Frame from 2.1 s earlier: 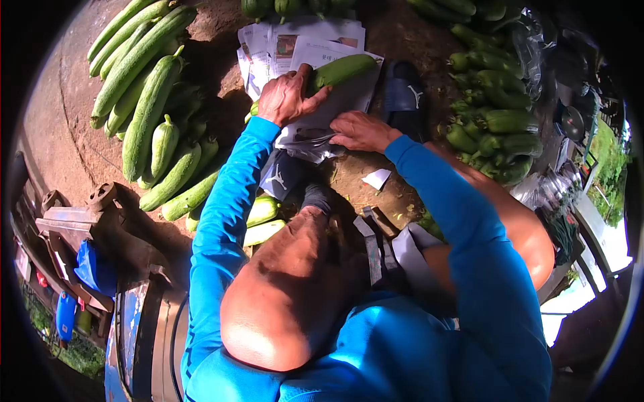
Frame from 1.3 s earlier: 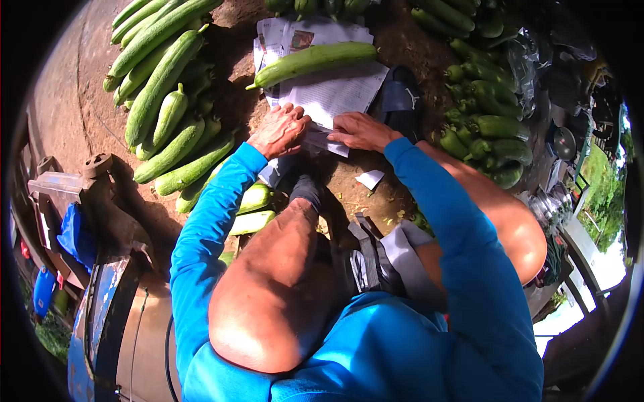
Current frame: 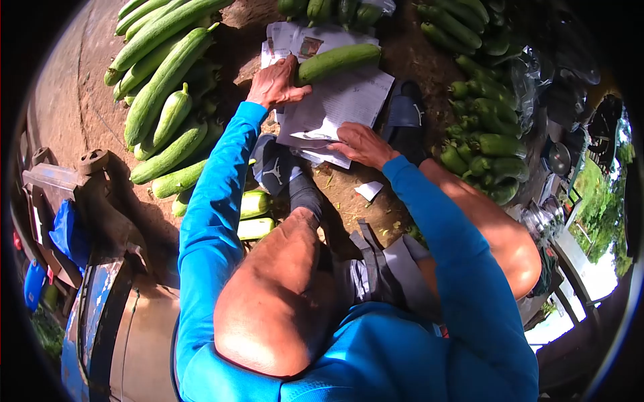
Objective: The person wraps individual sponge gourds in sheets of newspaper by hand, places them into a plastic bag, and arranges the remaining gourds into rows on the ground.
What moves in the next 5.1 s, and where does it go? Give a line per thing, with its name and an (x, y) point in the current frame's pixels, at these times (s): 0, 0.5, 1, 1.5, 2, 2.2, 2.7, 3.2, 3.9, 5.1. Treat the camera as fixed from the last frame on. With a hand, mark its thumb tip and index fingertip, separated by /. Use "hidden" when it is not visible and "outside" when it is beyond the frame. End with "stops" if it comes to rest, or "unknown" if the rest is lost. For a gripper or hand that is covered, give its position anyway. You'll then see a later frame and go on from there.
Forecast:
green sponge gourd: (322, 65) (319, 92) (289, 61) (333, 122) (336, 123) (333, 122) (332, 129) (331, 116) (342, 104) (408, 318)
newspaper sheet with text: (337, 104) (341, 111) (330, 93) (338, 92) (338, 93) (336, 90) (338, 94) (342, 89) (349, 84) (346, 197)
left hand: (310, 86)/(292, 63) (305, 114)/(287, 98) (268, 100)/(249, 79) (306, 134)/(306, 107) (305, 136)/(309, 106) (305, 134)/(308, 104) (304, 137)/(313, 110) (318, 119)/(318, 98) (338, 116)/(344, 89) (218, 185)/(180, 7)
right hand: (333, 143)/(346, 137) (334, 142)/(347, 142) (297, 144)/(303, 135) (321, 161)/(330, 154) (334, 150)/(334, 151) (333, 149)/(335, 152) (338, 157)/(341, 151) (344, 131)/(347, 126) (346, 123)/(352, 100) (279, 80)/(297, 336)

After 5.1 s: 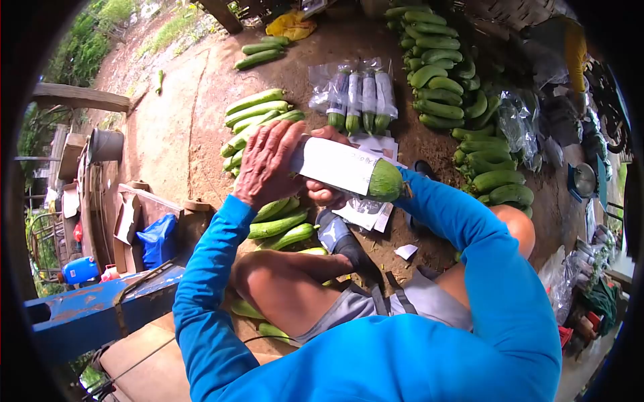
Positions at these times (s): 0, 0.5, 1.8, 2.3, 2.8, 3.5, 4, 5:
green sponge gourd: (337, 166) (312, 164) (321, 100) (322, 95) (321, 108) stops
newspaper sheet with text: (334, 165) (313, 166) (320, 102) (321, 100) (320, 109) stops
newspaper sheet with orchestra ad: (364, 209) (364, 209) (364, 209) (364, 209) (367, 199) (368, 192) (343, 195) (336, 185)
stack of newspaper sheets: (374, 151) (374, 151) (374, 151) (374, 151) (355, 157) (357, 148) (347, 145) (342, 123)
left hand: (300, 170)/(301, 121) (307, 176)/(296, 162) (325, 104)/(320, 107) (330, 109)/(314, 103) (337, 186)/(324, 184) (349, 179)/(344, 189) (324, 187)/(329, 191) (316, 189)/(321, 197)
right hand: (313, 132)/(312, 181) (360, 142)/(365, 142) (345, 111)/(342, 98) (363, 108)/(364, 103) (371, 195)/(369, 169) (388, 193)/(374, 165) (366, 185)/(352, 164) (350, 201)/(339, 189)

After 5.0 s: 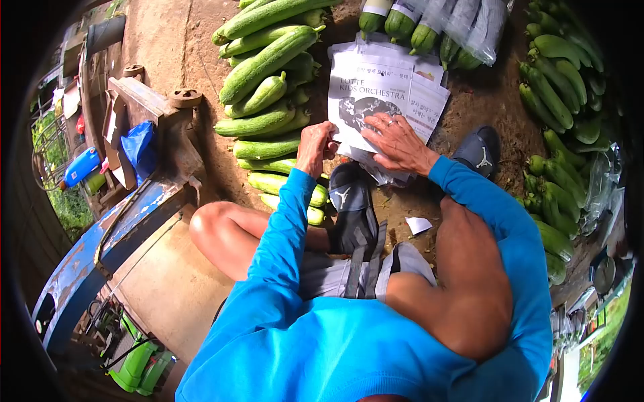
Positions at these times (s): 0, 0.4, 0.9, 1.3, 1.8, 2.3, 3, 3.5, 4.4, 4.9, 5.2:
green sponge gourd: (268, 61) (274, 54) (273, 59) (390, 129) (393, 137) (380, 131) (379, 92) (375, 82) (395, 94) (455, 40) (484, 27)
newspaper sheet with orchestra ad: (369, 106) (371, 105) (384, 118) (387, 106) (395, 115) (381, 112) (383, 87) (371, 80) (394, 98) (454, 41) (486, 23)
clear plastic bag: (448, 22) (448, 22) (448, 22) (448, 22) (448, 22) (448, 22) (448, 22) (448, 22) outside outside outside
left hand: (332, 121)/(337, 133) (252, 80)/(240, 55) (254, 90)/(239, 63) (367, 145)/(372, 113) (370, 150)/(374, 122) (373, 146)/(362, 121) (372, 68)/(371, 58) (377, 111)/(370, 105) (398, 110)/(383, 106) (470, 47)/(446, 54) (485, 42)/(471, 33)
right hand: (377, 152)/(368, 131) (388, 143)/(390, 140) (389, 152)/(393, 149) (395, 160)/(397, 158) (396, 152)/(398, 140) (385, 121)/(390, 113) (382, 128)/(379, 85) (376, 99)/(384, 75) (454, 30)/(469, 16) (481, 29)/(488, 32) (493, 39)/(496, 39)

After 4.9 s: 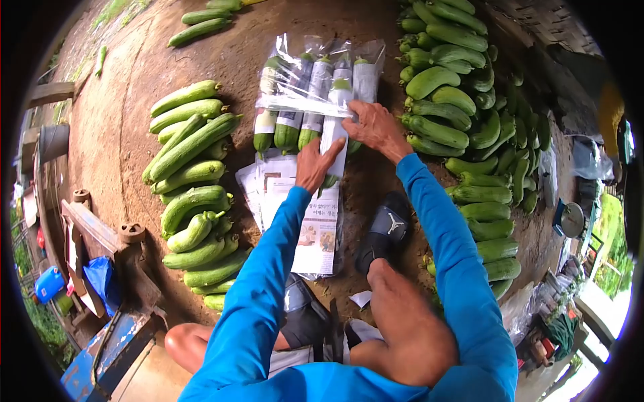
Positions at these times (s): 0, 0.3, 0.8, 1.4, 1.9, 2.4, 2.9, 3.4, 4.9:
green sponge gourd: (335, 131) (363, 100) (366, 94) (363, 125) stops
green sponge gourd: (192, 147) (192, 147) (192, 147) (199, 139) (201, 139) (267, 211) (308, 214) (294, 188) (294, 188)
newspaper sheet with orchestra ad: (335, 131) (364, 94) (365, 87) (364, 124) stops
newspaper sheet with illustration: (315, 223) (315, 223) (315, 223) (315, 223) (315, 223) (315, 223) (307, 238) (303, 232) (300, 222)
clear plastic bag: (320, 82) (328, 84) (308, 84) (307, 96) (321, 171) stops
left hand: (343, 139)/(328, 151) (359, 121)/(347, 116) (374, 118)/(363, 117) (188, 166)/(177, 142) (191, 166)/(170, 150) (260, 248)/(249, 238) (291, 236)/(285, 213) (294, 269)/(293, 259) (284, 264)/(286, 258)
right hand: (347, 117)/(355, 115) (359, 122)/(364, 118) (363, 114)/(371, 98) (360, 118)/(373, 100) (323, 267)/(294, 239) (325, 260)/(303, 242) (329, 255)/(331, 251) (325, 255)/(327, 246) (325, 250)/(328, 244)

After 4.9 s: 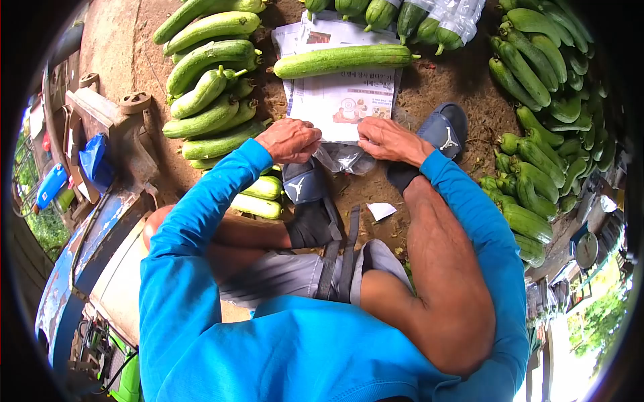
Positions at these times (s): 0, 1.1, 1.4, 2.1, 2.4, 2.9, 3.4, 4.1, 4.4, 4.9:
green sponge gourd: (342, 59) (342, 59) (342, 59) (342, 59) (342, 59) (350, 57) (356, 93) (355, 123) (347, 113) (350, 104)
newspaper sheet with illustration: (344, 95) (344, 97) (342, 97) (344, 94) (344, 94) (350, 101) (347, 104) (345, 85) stops
left hand: (307, 145)/(311, 139) (305, 149)/(308, 140) (314, 152)/(317, 140) (340, 146)/(333, 137) (337, 146)/(336, 138) (339, 76)/(338, 48) (337, 113)/(339, 79) (345, 137)/(349, 106) (323, 104)/(327, 91) (359, 117)/(351, 89)
right hand: (362, 140)/(367, 135) (365, 142)/(368, 139) (360, 140)/(362, 133) (365, 141)/(370, 135) (363, 142)/(371, 136) (361, 139)/(365, 127) (367, 146)/(369, 139) (370, 145)/(370, 136) (370, 126)/(373, 119) (374, 90)/(375, 78)

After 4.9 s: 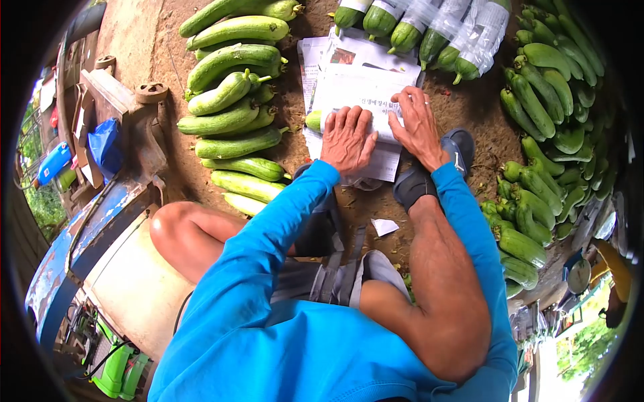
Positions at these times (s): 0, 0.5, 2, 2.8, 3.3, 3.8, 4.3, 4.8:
green sponge gourd: (367, 123) (371, 94) (410, 75) (467, 11) (460, 27) stops
green sponge gourd: (213, 13) (213, 13) (213, 13) (213, 13) outside (243, 1) (327, 93) (358, 117)
newspaper sheet with illustration: (364, 103) (375, 87) (417, 68) (470, 6) (464, 20) stops
clear plastic bag: (438, 20) (438, 20) outside outside (428, 2) stops
left hand: (376, 136)/(370, 109) (365, 53)/(365, 48) (428, 74)/(400, 74) (464, 34)/(450, 24) (228, 14)/outside (225, 19)/(206, 9) (307, 108)/(290, 76) (338, 133)/(337, 107)
right hand: (393, 112)/(395, 101) (381, 123)/(385, 88) (461, 23)/(470, 21) (456, 35)/(472, 17) (396, 102)/(396, 69) (368, 174)/(353, 130) (371, 178)/(352, 136) (372, 167)/(377, 163)

